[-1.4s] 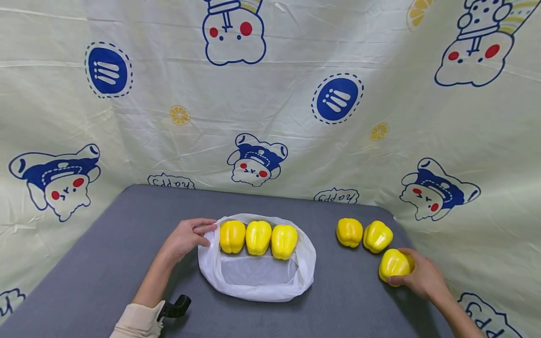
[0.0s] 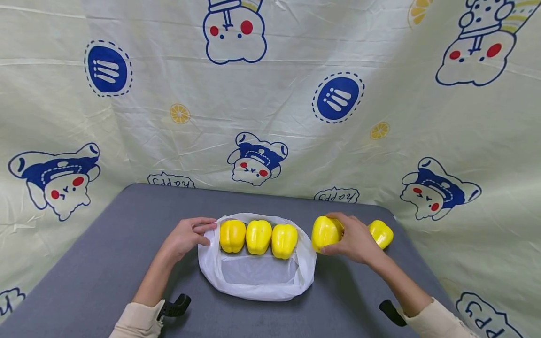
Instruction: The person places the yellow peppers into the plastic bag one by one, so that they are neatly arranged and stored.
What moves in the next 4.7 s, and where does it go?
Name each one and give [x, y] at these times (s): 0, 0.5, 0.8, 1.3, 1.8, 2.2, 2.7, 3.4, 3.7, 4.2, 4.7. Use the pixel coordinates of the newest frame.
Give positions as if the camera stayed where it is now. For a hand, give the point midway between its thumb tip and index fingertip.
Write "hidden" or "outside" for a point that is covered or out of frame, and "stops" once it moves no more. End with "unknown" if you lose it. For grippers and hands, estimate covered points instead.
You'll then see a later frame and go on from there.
yellow bell pepper: [325, 234] [293, 235] [271, 241] [247, 254] [234, 262] [230, 265] stops
right hand: [333, 232] [299, 233] [278, 238] [254, 250] [241, 261] [237, 262] [236, 262] [234, 262] [234, 262] [239, 256] [263, 242]

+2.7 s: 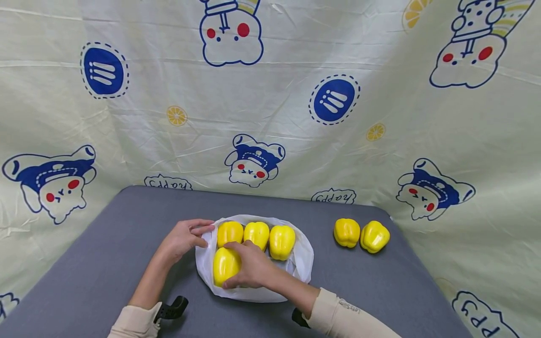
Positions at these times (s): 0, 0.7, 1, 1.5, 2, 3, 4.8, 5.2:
right hand: [233, 264] [232, 263] [232, 264] [236, 258] [261, 243] [323, 225] [352, 226] [352, 227]

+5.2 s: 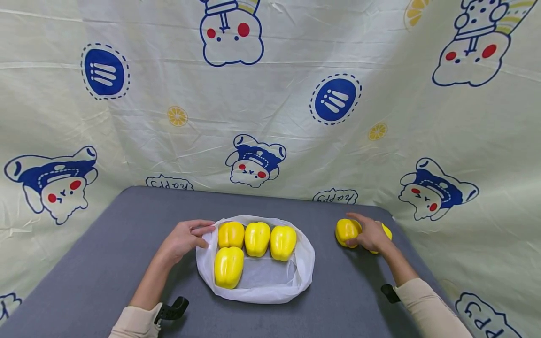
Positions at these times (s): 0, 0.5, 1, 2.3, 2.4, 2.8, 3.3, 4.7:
yellow bell pepper: [347, 233] [347, 232] [347, 232] [331, 228] [330, 229] [316, 230] [293, 239] [261, 263]
right hand: [354, 228] [355, 230] [354, 230] [338, 223] [336, 224] [322, 226] [298, 237] [267, 259]

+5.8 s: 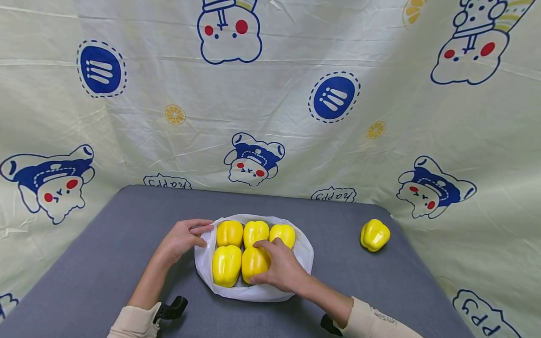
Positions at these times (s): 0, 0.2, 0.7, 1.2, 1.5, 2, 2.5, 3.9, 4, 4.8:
right hand: [261, 261] [261, 263] [260, 263] [259, 263] [259, 263] [261, 260] [276, 244] [341, 225] [345, 224] [374, 224]

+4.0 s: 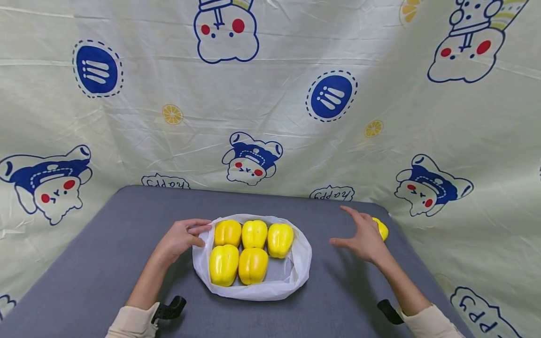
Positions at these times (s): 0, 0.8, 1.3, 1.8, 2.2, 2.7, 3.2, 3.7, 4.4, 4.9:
yellow bell pepper: [377, 232] [377, 232] [377, 232] [373, 233] [373, 233] [372, 232] [371, 232] [366, 228] [336, 226] [311, 233]
right hand: [343, 223] [372, 222] [381, 226] [381, 229] [381, 230] [380, 231] [379, 229] [372, 226] [341, 224] [317, 232]

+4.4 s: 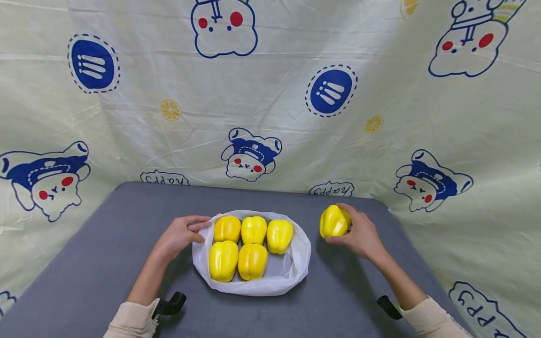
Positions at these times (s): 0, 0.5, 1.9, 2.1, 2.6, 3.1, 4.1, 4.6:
yellow bell pepper: [335, 223] [310, 230] [282, 258] [282, 261] [282, 267] stops
right hand: [341, 221] [317, 229] [288, 258] [288, 261] [286, 266] stops

